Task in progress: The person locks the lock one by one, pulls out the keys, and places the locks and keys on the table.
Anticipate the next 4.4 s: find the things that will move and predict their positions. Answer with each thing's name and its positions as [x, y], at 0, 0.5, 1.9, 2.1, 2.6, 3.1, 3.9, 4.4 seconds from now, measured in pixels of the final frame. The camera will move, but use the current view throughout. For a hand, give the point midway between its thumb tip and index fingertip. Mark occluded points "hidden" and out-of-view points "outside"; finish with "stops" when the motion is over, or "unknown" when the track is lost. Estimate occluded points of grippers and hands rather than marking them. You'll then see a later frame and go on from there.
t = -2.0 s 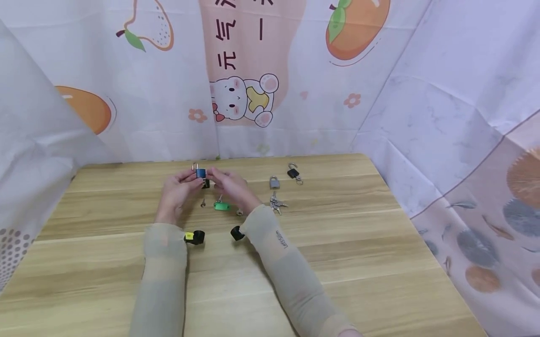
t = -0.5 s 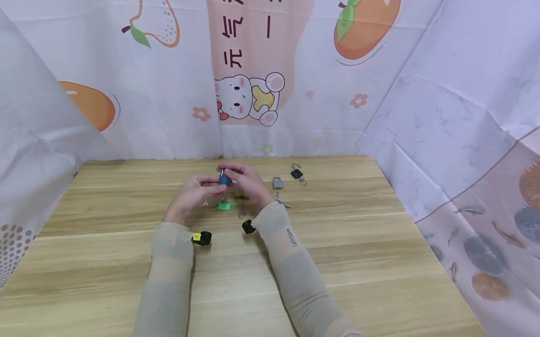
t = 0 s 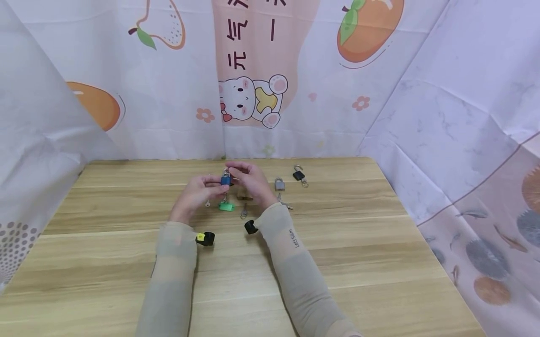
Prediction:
small blue padlock: [225, 180] [228, 175] [226, 173] stops
left hand: [231, 185] [232, 179] stops

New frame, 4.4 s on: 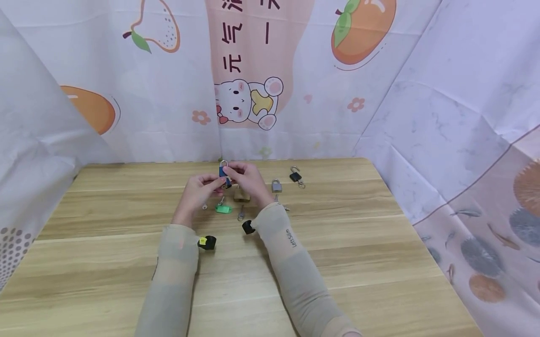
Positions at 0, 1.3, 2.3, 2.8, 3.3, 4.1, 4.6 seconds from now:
small blue padlock: [223, 171] [226, 168] [217, 174] [200, 179] [191, 182] [187, 184] [187, 187]
small metal key: hidden [194, 186] hidden hidden [180, 205] stops
left hand: [228, 179] [198, 185] [190, 204] [184, 203] [190, 184] [187, 187] [185, 190]
right hand: [226, 167] [229, 165] [219, 171] [202, 175] [196, 180] [196, 182] [193, 187]

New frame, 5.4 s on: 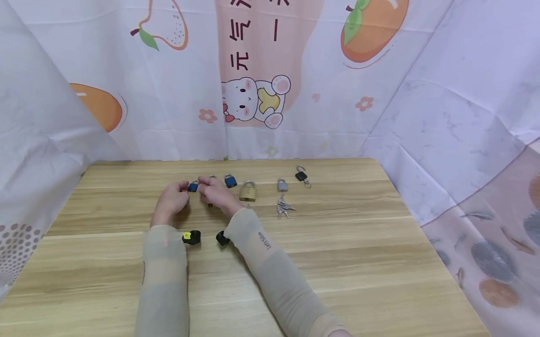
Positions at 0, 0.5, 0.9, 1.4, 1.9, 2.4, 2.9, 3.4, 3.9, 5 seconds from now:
left hand: [189, 187] [222, 173] [268, 173] [308, 184] [304, 186] [303, 188] [304, 189] [301, 183] [299, 180] [303, 182]
right hand: [201, 181] [252, 161] [304, 164] [307, 172] [304, 177] [305, 181] [307, 182] [308, 180] [305, 176] [303, 167]

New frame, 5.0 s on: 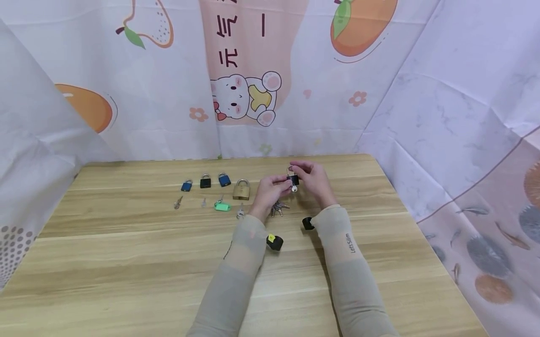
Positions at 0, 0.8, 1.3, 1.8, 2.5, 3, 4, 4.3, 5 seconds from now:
small black padlock: [293, 179] [292, 177] [290, 177] [292, 174] [292, 170] [290, 169] [308, 161] [306, 165] [303, 170]
small key with ring: [294, 189] [292, 190] [290, 190] [291, 186] [290, 181] [290, 181] [296, 183] [295, 187] [298, 202]
left hand: [296, 180] [297, 181] [296, 181] [297, 178] [300, 180] [300, 179] [304, 187] [302, 193] [303, 199]
right hand: [296, 165] [298, 165] [297, 169] [298, 165] [297, 161] [296, 161] [316, 153] [312, 156] [308, 162]

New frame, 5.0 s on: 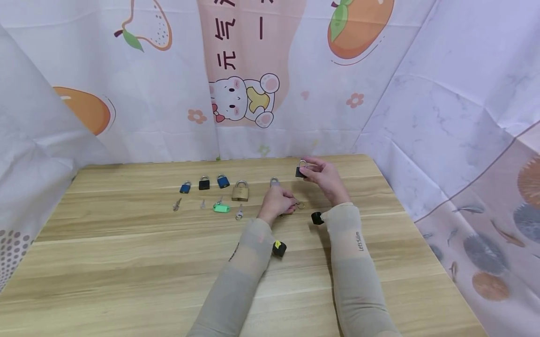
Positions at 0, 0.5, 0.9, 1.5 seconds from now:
small black padlock: [301, 171] [299, 175] [296, 179] [293, 183]
left hand: [301, 200] [297, 189] stops
right hand: [306, 163] [305, 167] [302, 173] [301, 179]

